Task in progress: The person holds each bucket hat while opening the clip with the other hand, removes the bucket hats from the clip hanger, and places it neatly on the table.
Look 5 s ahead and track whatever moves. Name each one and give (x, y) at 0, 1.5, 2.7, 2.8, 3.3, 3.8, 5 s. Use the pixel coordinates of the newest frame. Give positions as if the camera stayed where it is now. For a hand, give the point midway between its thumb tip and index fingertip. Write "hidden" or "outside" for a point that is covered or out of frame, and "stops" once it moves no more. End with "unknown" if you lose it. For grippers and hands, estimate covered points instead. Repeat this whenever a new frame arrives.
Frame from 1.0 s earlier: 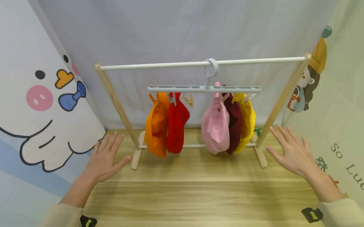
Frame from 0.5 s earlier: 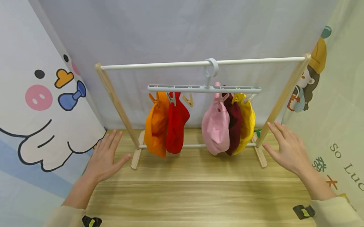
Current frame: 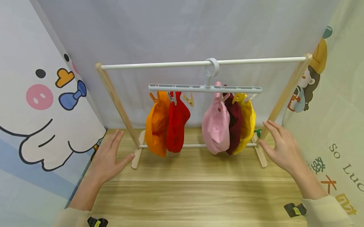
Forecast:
left hand: (129, 142) (141, 142) (149, 135) (149, 134) (152, 130) (151, 126) (156, 132)
right hand: (254, 131) (233, 127) (207, 126) (206, 127) (200, 127) (193, 123) (180, 116)

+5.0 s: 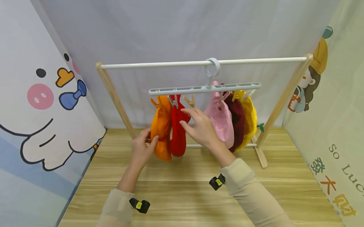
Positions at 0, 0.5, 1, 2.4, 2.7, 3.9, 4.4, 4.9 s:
orange bucket hat: (162, 129) (162, 132) (163, 134) (166, 144) (166, 146) (168, 153) (168, 159) (164, 158)
orange clothes clip: (156, 103) (156, 103) (156, 103) (159, 112) (160, 113) (164, 112) (168, 113) (169, 114)
left hand: (156, 132) (158, 136) (160, 139) (165, 144) (165, 146) (164, 147) (164, 147) (158, 148)
right hand: (179, 116) (174, 115) (169, 113) (160, 113) stops

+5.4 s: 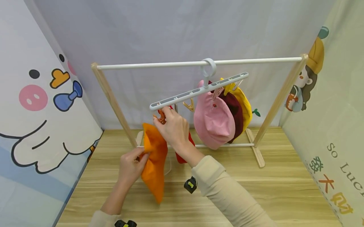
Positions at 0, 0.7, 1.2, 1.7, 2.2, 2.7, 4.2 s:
orange bucket hat: (154, 160) (145, 161) (138, 164) (128, 168) (117, 172) (106, 176) (87, 172)
left hand: (149, 150) (139, 151) (133, 152) (122, 155) (111, 158) (101, 162) (83, 159)

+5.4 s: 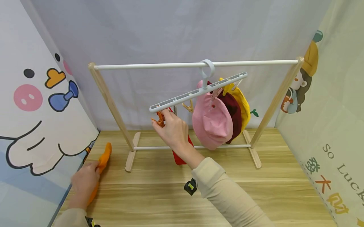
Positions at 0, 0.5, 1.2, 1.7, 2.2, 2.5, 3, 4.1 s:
orange bucket hat: (102, 163) (95, 166) (86, 175) (86, 177) (88, 179) (88, 179) (88, 180) (87, 182)
left hand: (102, 163) (105, 166) (108, 170) (112, 172) (115, 173) stops
right hand: (157, 119) (156, 119) (156, 119) (156, 118) (156, 118) (156, 119) (155, 117) (151, 114)

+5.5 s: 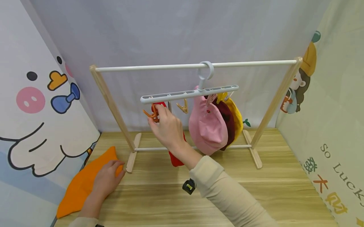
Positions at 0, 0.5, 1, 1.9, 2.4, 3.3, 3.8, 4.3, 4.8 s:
left hand: (126, 164) (130, 161) (136, 155) (147, 151) (148, 150) (153, 146) (160, 144) (166, 144) (169, 140)
right hand: (152, 114) (153, 113) (155, 113) (156, 116) (160, 118) (172, 119) (178, 119) (181, 117) (181, 116)

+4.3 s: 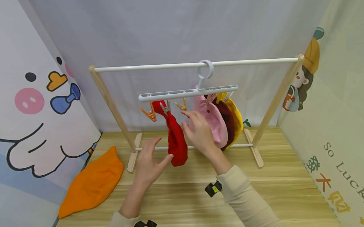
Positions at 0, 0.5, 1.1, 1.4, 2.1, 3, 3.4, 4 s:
left hand: (165, 144) (169, 140) (173, 135) (174, 134) (176, 132) (177, 136) (179, 138) (178, 140)
right hand: (180, 117) (180, 116) (181, 115) (180, 114) (178, 112) (175, 112) (175, 112) (172, 111)

